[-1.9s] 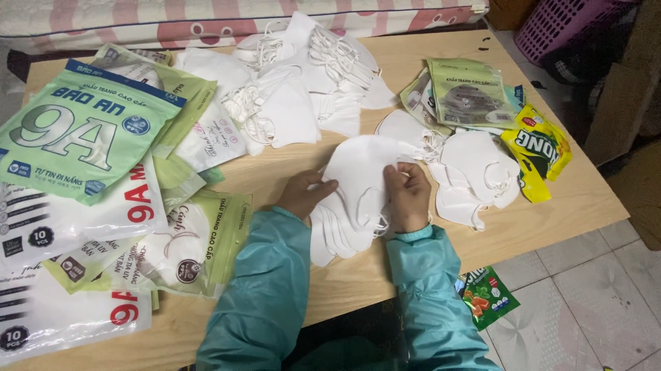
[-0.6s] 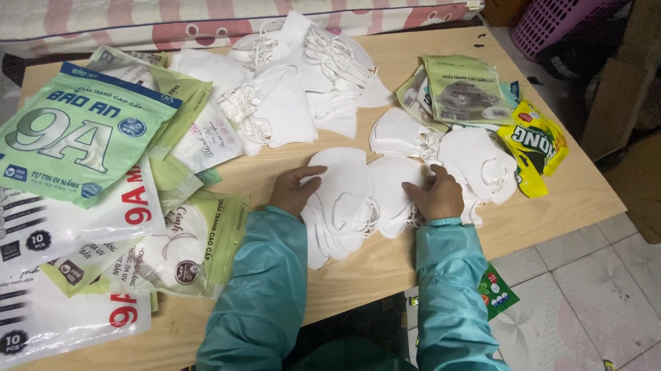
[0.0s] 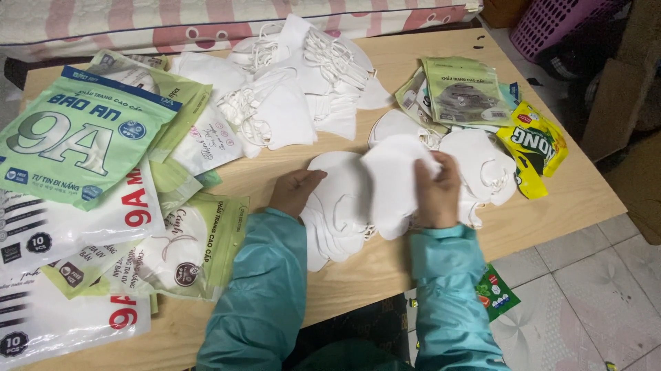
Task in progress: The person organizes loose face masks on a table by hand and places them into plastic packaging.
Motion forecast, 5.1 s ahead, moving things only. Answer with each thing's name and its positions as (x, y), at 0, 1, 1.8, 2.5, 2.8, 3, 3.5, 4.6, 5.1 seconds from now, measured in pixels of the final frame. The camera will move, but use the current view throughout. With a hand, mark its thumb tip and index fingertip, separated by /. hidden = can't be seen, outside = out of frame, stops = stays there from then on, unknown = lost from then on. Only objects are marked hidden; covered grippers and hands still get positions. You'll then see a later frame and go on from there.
stack of white face masks: (335, 208) (317, 188) (325, 160) (332, 165) (325, 170) (331, 170) (315, 182) (303, 172) (301, 171)
left hand: (321, 171)/(323, 169) (291, 143)/(298, 146) (327, 182)/(304, 155) (339, 190)/(315, 159) (340, 196)/(320, 166) (356, 188)/(338, 160) (332, 180)/(316, 159) (295, 157)/(301, 152) (302, 157)/(309, 153)
right hand: (419, 162)/(428, 154) (335, 178)/(339, 158) (335, 185)/(337, 156) (338, 184)/(339, 162) (330, 186)/(332, 171) (329, 184)/(330, 170) (337, 192)/(330, 172) (340, 177)/(341, 150) (333, 184)/(329, 175)

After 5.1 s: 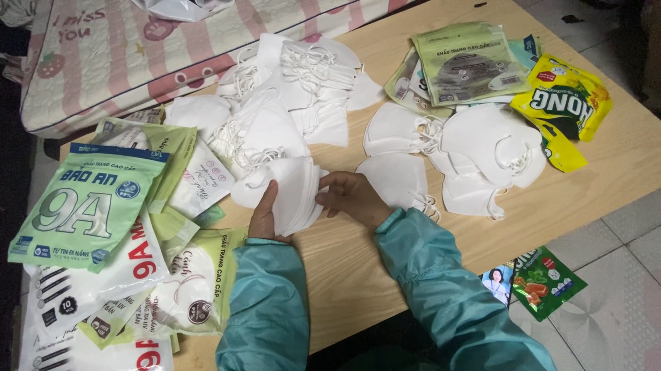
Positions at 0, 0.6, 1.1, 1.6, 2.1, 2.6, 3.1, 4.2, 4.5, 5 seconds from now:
right hand: (318, 199)/(315, 189) (323, 194)/(316, 175) (323, 191)/(320, 162) (321, 186)/(314, 175) (320, 187)/(315, 176) (325, 184)/(320, 163) (322, 185)/(318, 164) (328, 181)/(318, 172) (327, 182)/(317, 172) (325, 183)/(319, 165)

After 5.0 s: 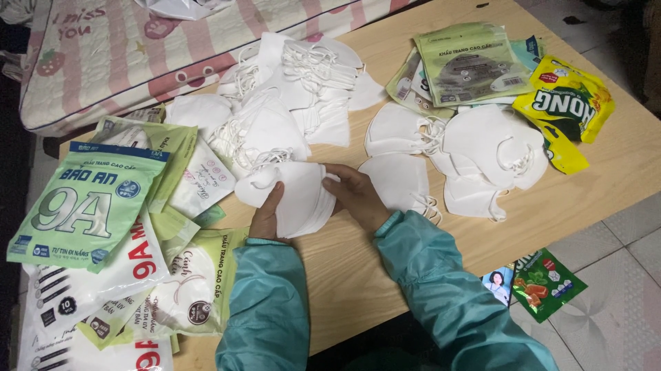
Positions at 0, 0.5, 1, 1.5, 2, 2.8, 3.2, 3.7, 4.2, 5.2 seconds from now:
stack of white face masks: (289, 195) (301, 187) (393, 105) (300, 188) (289, 194) (269, 188) (274, 186) (280, 180) (282, 179) (344, 191)
white face mask: hidden hidden (347, 189) (347, 189) (347, 189) (343, 192) (371, 173) stops
light green plastic mask pouch: (472, 64) (472, 64) (472, 64) (472, 64) (472, 64) (472, 64) (472, 64) (459, 61) (453, 63) (300, 205)
left hand: (284, 181)/(291, 171) (303, 192)/(296, 191) (331, 203)/(324, 192) (288, 191)/(287, 175) (307, 199)/(291, 180) (285, 192)/(277, 191) (287, 195)/(279, 194) (293, 192)/(287, 186) (295, 190)/(287, 185) (342, 247)/(323, 227)
right hand: (325, 184)/(320, 166) (328, 188)/(326, 160) (408, 135)/(430, 116) (323, 182)/(328, 158) (317, 199)/(316, 176) (353, 182)/(355, 170) (389, 166)/(392, 155) (450, 110)/(446, 89) (452, 104)/(446, 93) (356, 185)/(377, 169)

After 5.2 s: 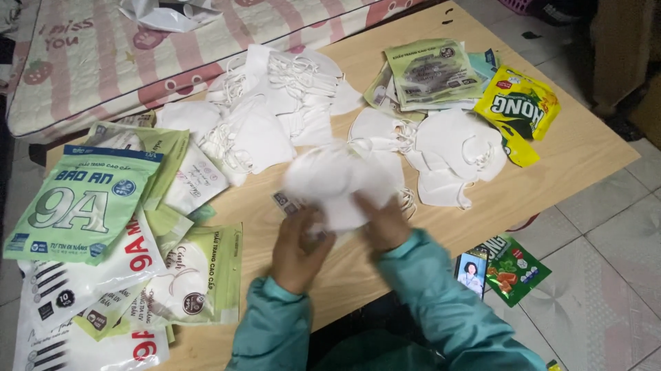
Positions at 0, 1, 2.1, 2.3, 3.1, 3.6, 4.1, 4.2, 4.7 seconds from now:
stack of white face masks: (333, 185) (410, 148) (364, 223) (357, 226) (341, 240) (321, 277) (170, 243) (103, 225) (82, 215)
light green plastic mask pouch: (291, 201) (319, 215) (309, 208) (315, 204) (326, 233) (318, 264) (149, 226) (83, 211) (77, 213)
left hand: (332, 239)/(313, 221) (367, 243)/(346, 217) (338, 219)/(336, 199) (335, 217)/(333, 197) (354, 241)/(335, 211) (292, 271)/(286, 260) (125, 256)/(93, 270) (53, 234)/outside (35, 202)/outside
right hand: (344, 179)/(362, 165) (414, 156)/(428, 148) (365, 223)/(362, 215) (354, 225)/(351, 215) (355, 220)/(352, 206) (346, 225)/(347, 186) (334, 211)/(329, 201) (331, 212)/(327, 207) (325, 221)/(321, 214)

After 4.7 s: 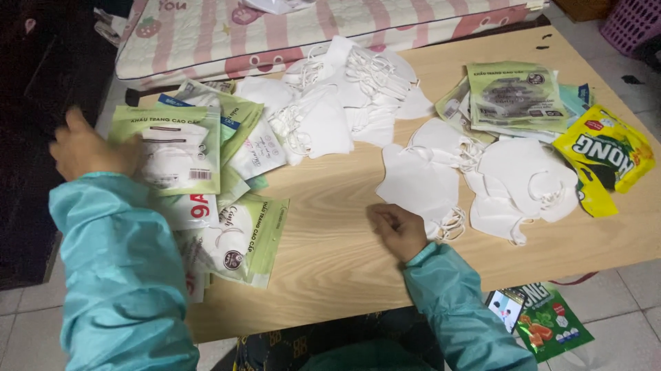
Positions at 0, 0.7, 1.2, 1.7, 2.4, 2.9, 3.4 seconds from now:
white face mask: (415, 179) (410, 179) (390, 152) (316, 157) (333, 167) (352, 195) hidden
white face mask: hidden hidden (385, 160) (385, 160) (385, 157) (363, 172) (355, 172)
left hand: (140, 135)/(77, 110) (361, 171)/(359, 162) (359, 177)/(358, 147) (306, 151)/(305, 155) (316, 164)/(312, 145) (352, 175)/(349, 154) (338, 171)/(343, 160)
right hand: (375, 217)/(371, 210) (426, 175)/(435, 160) (413, 153)/(412, 144) (369, 195)/(370, 167) (407, 166)/(407, 146) (383, 170)/(382, 159) (426, 179)/(443, 163)

